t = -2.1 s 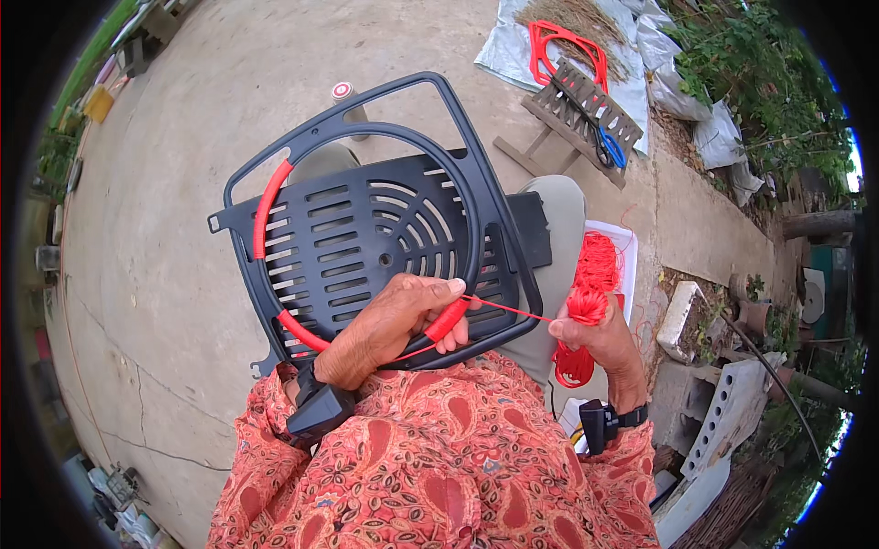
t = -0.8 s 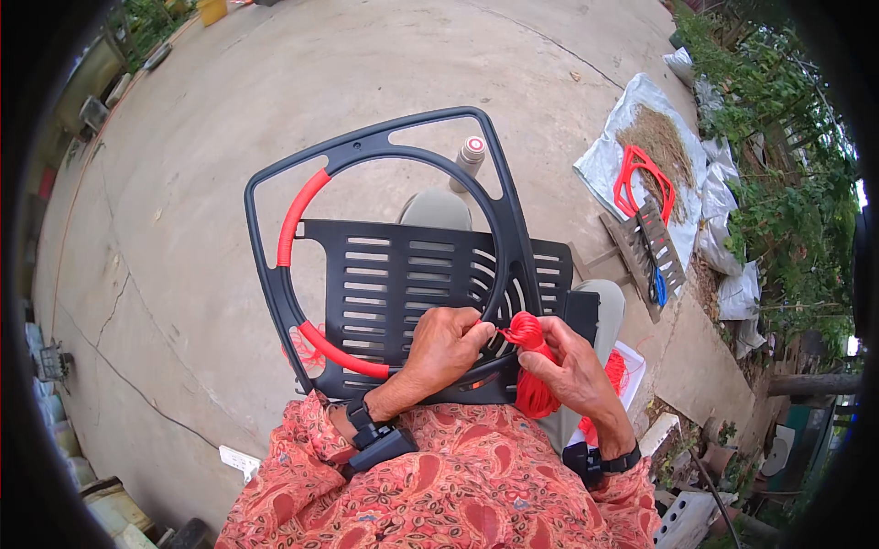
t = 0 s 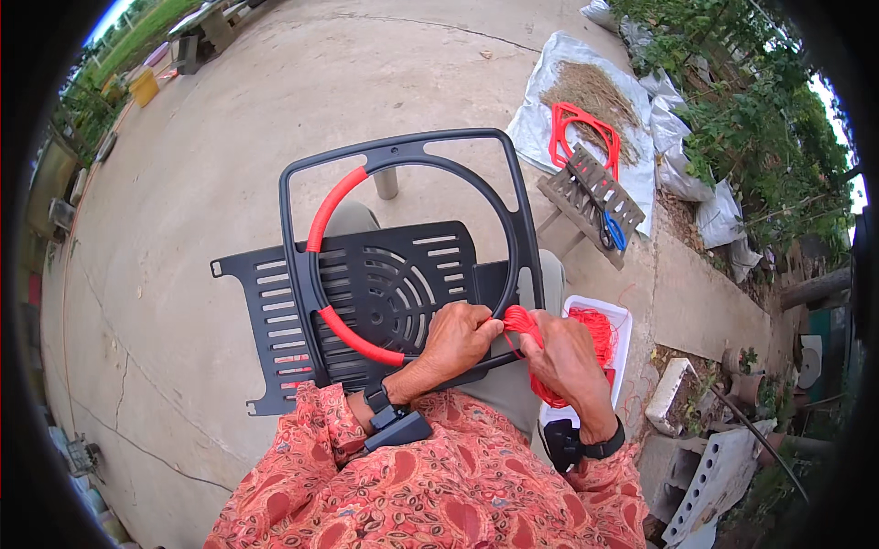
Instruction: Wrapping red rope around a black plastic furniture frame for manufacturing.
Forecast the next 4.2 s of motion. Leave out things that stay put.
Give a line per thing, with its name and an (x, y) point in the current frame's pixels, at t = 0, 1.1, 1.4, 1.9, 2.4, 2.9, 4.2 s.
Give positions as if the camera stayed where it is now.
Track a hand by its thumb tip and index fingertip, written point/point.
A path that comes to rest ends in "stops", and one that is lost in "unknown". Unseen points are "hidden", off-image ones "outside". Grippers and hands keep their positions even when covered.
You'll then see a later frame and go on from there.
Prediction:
bundle of red rope: (538, 355) (487, 327) (495, 332) (634, 373) (613, 418) (511, 320) (495, 280)
right hand: (528, 334)/(538, 331) (498, 307)/(509, 286) (476, 290)/(494, 287) (691, 317)/(652, 327) (624, 382)/(620, 386) (507, 320)/(518, 300) (503, 268)/(500, 258)

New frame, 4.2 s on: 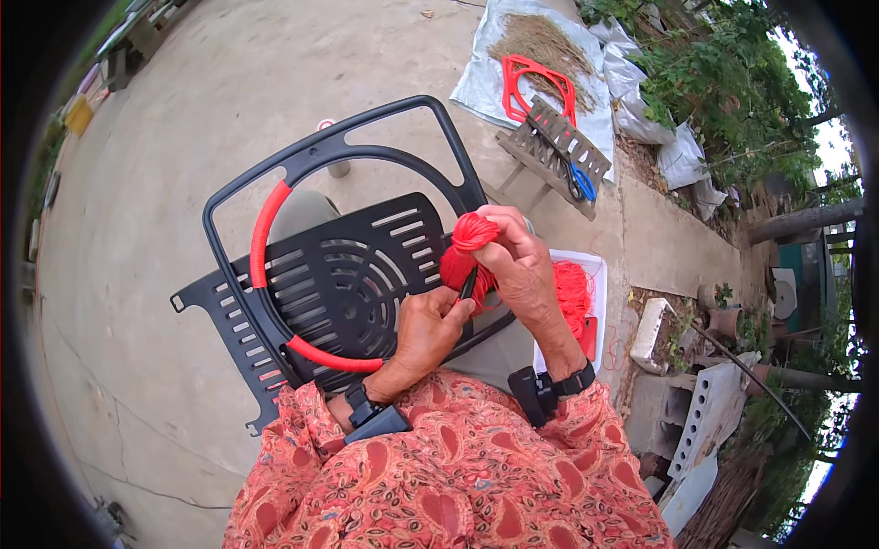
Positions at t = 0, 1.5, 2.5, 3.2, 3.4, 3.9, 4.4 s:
bundle of red rope: (468, 258) (489, 303) (470, 260) (539, 336) (493, 290) (491, 292) (469, 297)
left hand: (469, 304)/(461, 310) (468, 291)/(466, 301) (469, 292)/(462, 297) (469, 291)/(470, 297) (473, 291)/(473, 298) (472, 287)/(469, 295) (457, 291)/(456, 305)
right hand: (476, 244)/(471, 232) (493, 306)/(496, 278) (508, 255)/(495, 245) (544, 308)/(547, 305) (489, 288)/(498, 274) (497, 302)/(505, 276) (458, 274)/(466, 248)

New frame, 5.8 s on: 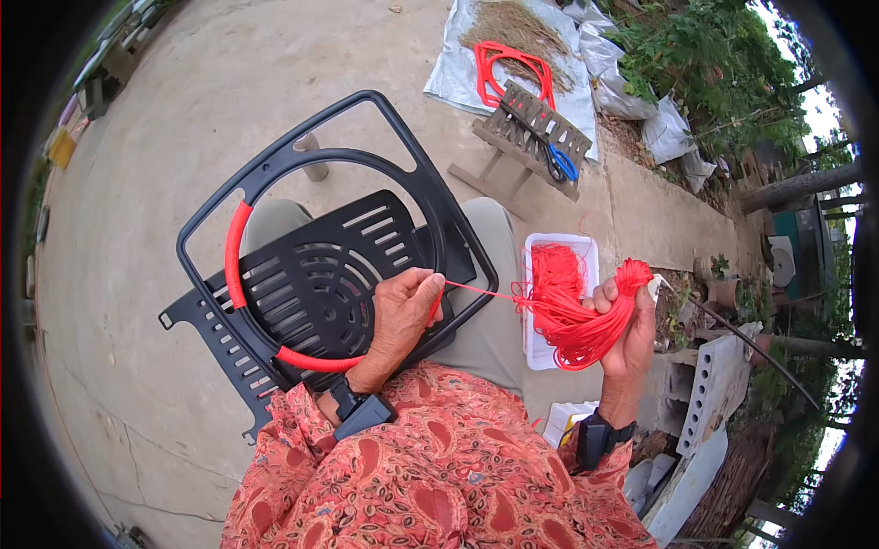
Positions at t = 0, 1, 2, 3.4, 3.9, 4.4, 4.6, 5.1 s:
black plastic frame with red-wrapped ring: (335, 250) (357, 260) (351, 267) stops
bundle of red rope: (591, 321) (607, 326) (596, 335) (546, 342) (532, 362) (527, 367) (525, 366) (520, 368)
left hand: (441, 276)/(445, 286) (438, 301)/(432, 290) (537, 321)/(536, 331) (519, 330)/(519, 332) (503, 336)/(498, 332) (497, 341)/(511, 337) (497, 332)/(510, 325) (507, 345)/(495, 337)
right hand: (646, 286)/(616, 286) (663, 290)/(650, 293) (654, 300)/(639, 300) (525, 338)/(534, 328) (534, 335)/(532, 334) (538, 336)/(533, 328) (536, 336)/(529, 328) (527, 342)/(522, 338)

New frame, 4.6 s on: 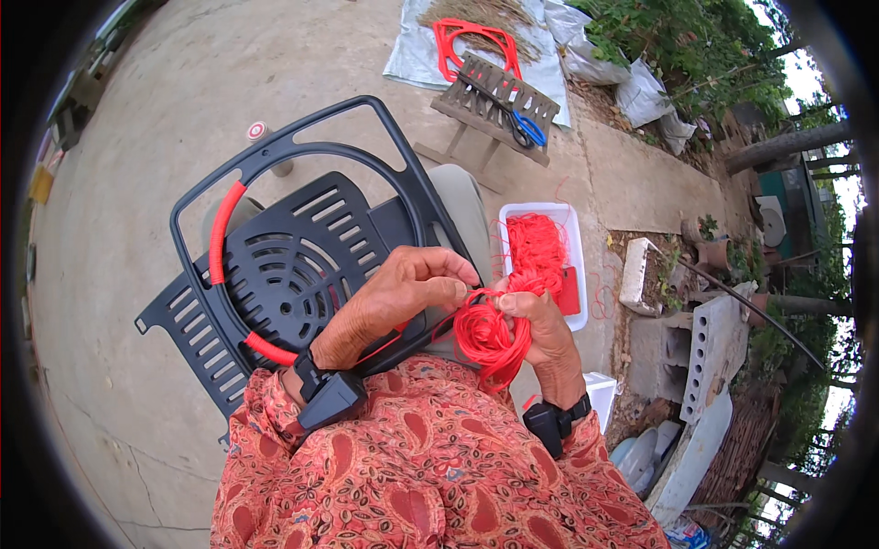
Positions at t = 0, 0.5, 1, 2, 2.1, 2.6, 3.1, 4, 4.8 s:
bundle of red rope: (496, 331) (489, 333) (486, 336) (481, 343) (480, 346) (474, 347) (472, 349) (457, 344) (456, 342)
left hand: (459, 295)/(472, 288) (472, 309)/(459, 302) (439, 312)/(441, 306) (371, 292)/(377, 283) (369, 289)/(375, 283) (447, 321)/(428, 317) (428, 324)/(435, 316) (433, 311)/(435, 296) (443, 304)/(446, 304)
right hand: (503, 297)/(496, 291) (493, 304)/(489, 301) (486, 314)/(480, 313) (489, 319)/(484, 318) (489, 323)/(483, 319) (481, 321)/(476, 317) (478, 324)/(468, 316) (462, 313)/(454, 305) (461, 310)/(450, 302)

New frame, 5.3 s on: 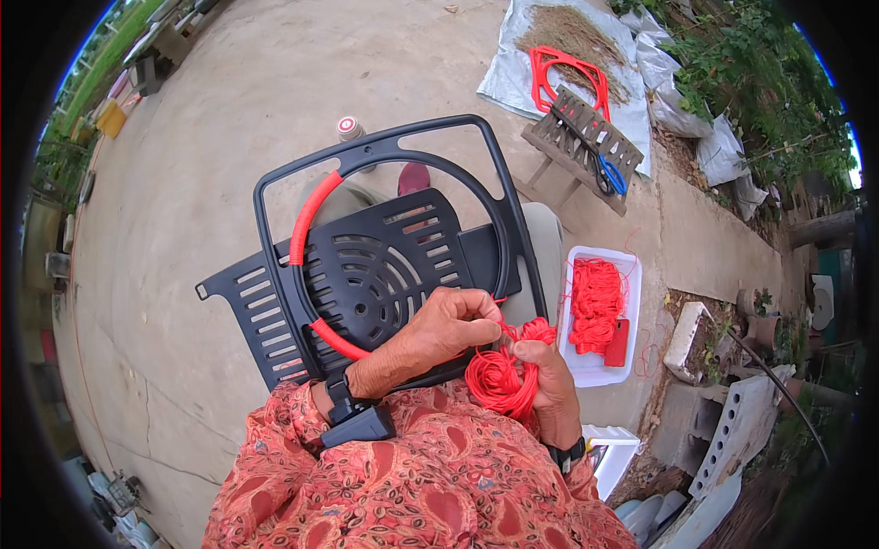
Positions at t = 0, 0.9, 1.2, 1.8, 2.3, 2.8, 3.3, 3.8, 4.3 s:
black plastic frame with red-wrapped ring: (396, 255) (396, 255) (396, 255) (396, 255) (396, 255) (396, 255) (396, 255) (422, 255) (423, 252)
bundle of red rope: (507, 372) (507, 375) (509, 375) (555, 386) (640, 382) (678, 380) (695, 407) (555, 359) (577, 364)
left hand: (496, 335)/(494, 336) (476, 287)/(489, 277) (498, 315)/(510, 294) (515, 322)/(516, 316) (525, 339)/(525, 333) (523, 326)/(519, 329) (503, 305)/(506, 308) (512, 327)/(513, 325) (499, 327)/(503, 319)
right hand: (516, 343)/(512, 334) (520, 352)/(508, 340) (520, 346)/(512, 340) (578, 351)/(571, 346) (694, 357)/(681, 366) (750, 369)/(740, 373) (733, 394)/(725, 404) (535, 342)/(538, 331) (556, 347)/(561, 349)

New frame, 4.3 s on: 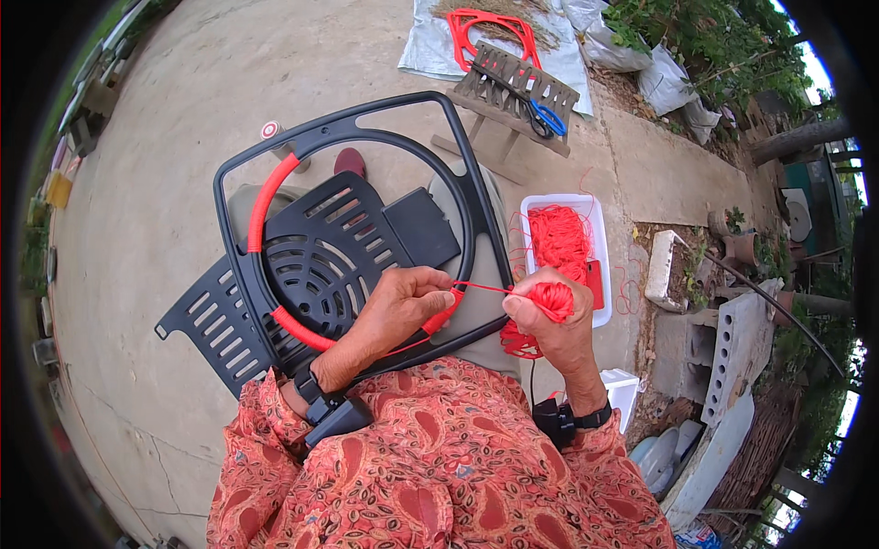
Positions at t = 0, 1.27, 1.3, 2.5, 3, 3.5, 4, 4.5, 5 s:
black plastic frame with red-wrapped ring: (360, 236) (349, 236) (348, 235) (316, 233) (292, 237) (287, 254) (281, 259) (279, 253) (284, 251)
bundle of red rope: (537, 316) hidden hidden (525, 366) (510, 326) (452, 303) (432, 298) (401, 257) (390, 255)
left hand: (449, 294)/(453, 285) (458, 288)/(467, 299) (457, 286)/(467, 297) (438, 272)/(432, 280) (425, 268)/(418, 274) (422, 273)/(416, 283) (421, 277)/(414, 285) (414, 268)/(410, 275) (409, 273)/(404, 281)

